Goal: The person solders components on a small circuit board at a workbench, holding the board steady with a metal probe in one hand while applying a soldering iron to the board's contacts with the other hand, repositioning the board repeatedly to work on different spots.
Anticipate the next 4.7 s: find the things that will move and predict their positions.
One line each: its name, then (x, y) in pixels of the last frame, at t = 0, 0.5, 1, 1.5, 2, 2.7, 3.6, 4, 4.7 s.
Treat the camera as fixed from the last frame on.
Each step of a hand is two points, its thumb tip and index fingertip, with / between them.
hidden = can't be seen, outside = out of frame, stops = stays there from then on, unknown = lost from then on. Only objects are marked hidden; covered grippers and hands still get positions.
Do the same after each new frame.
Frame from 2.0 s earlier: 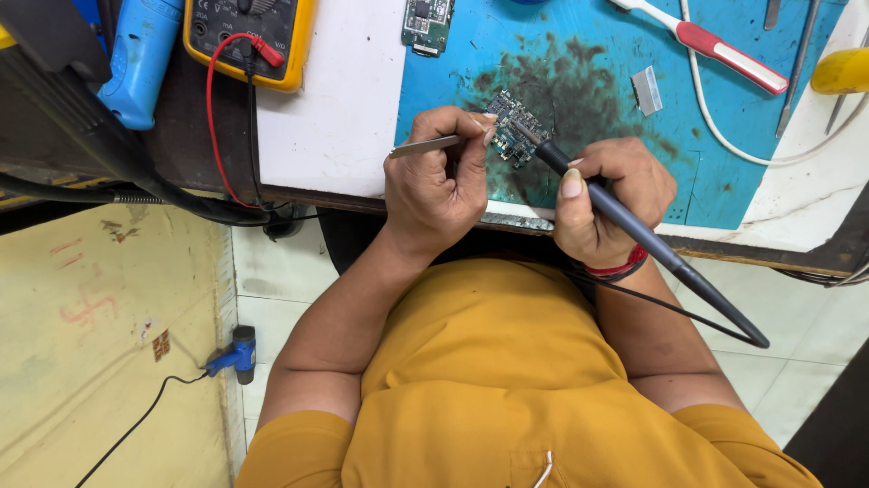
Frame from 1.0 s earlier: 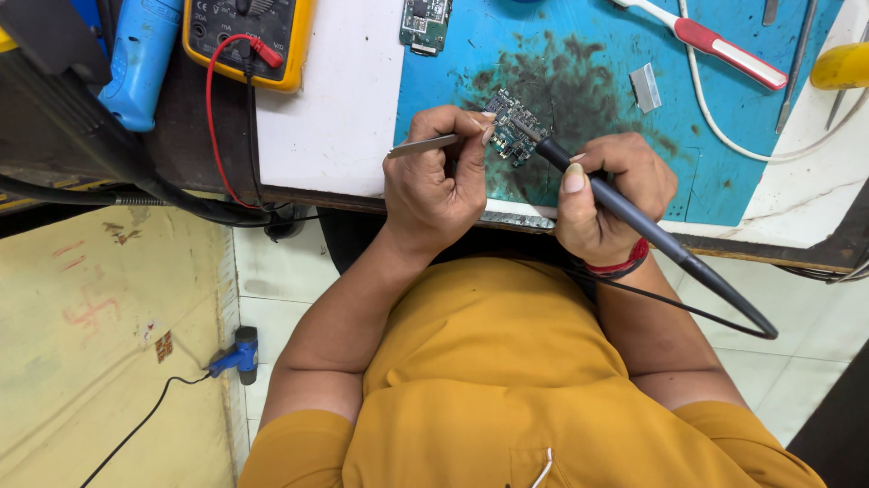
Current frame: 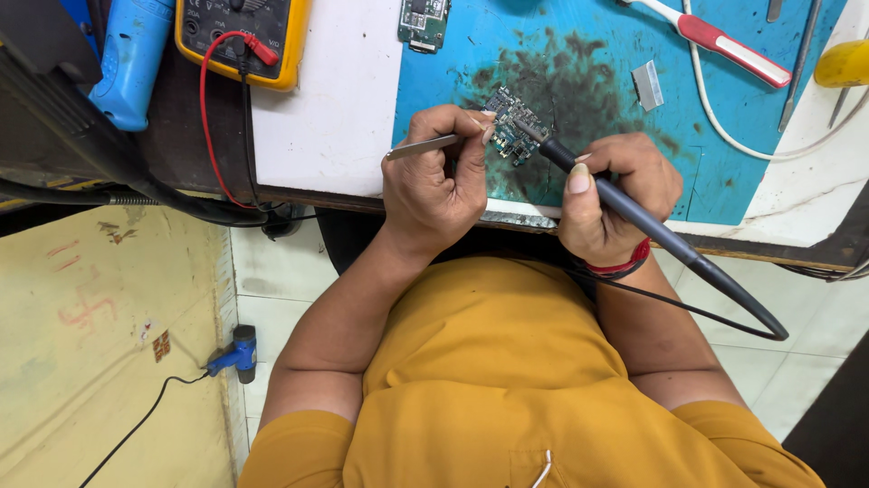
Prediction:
dark grey soldering iron: (633, 213) (632, 213) (589, 169) (598, 162) (628, 218) (626, 217) stops
right hand: (576, 163)/(589, 163) (577, 163)/(591, 163) (559, 144)/(570, 117) (559, 159)/(596, 111) (580, 168)/(585, 163) (576, 168)/(588, 166) (574, 168)/(583, 167) stops

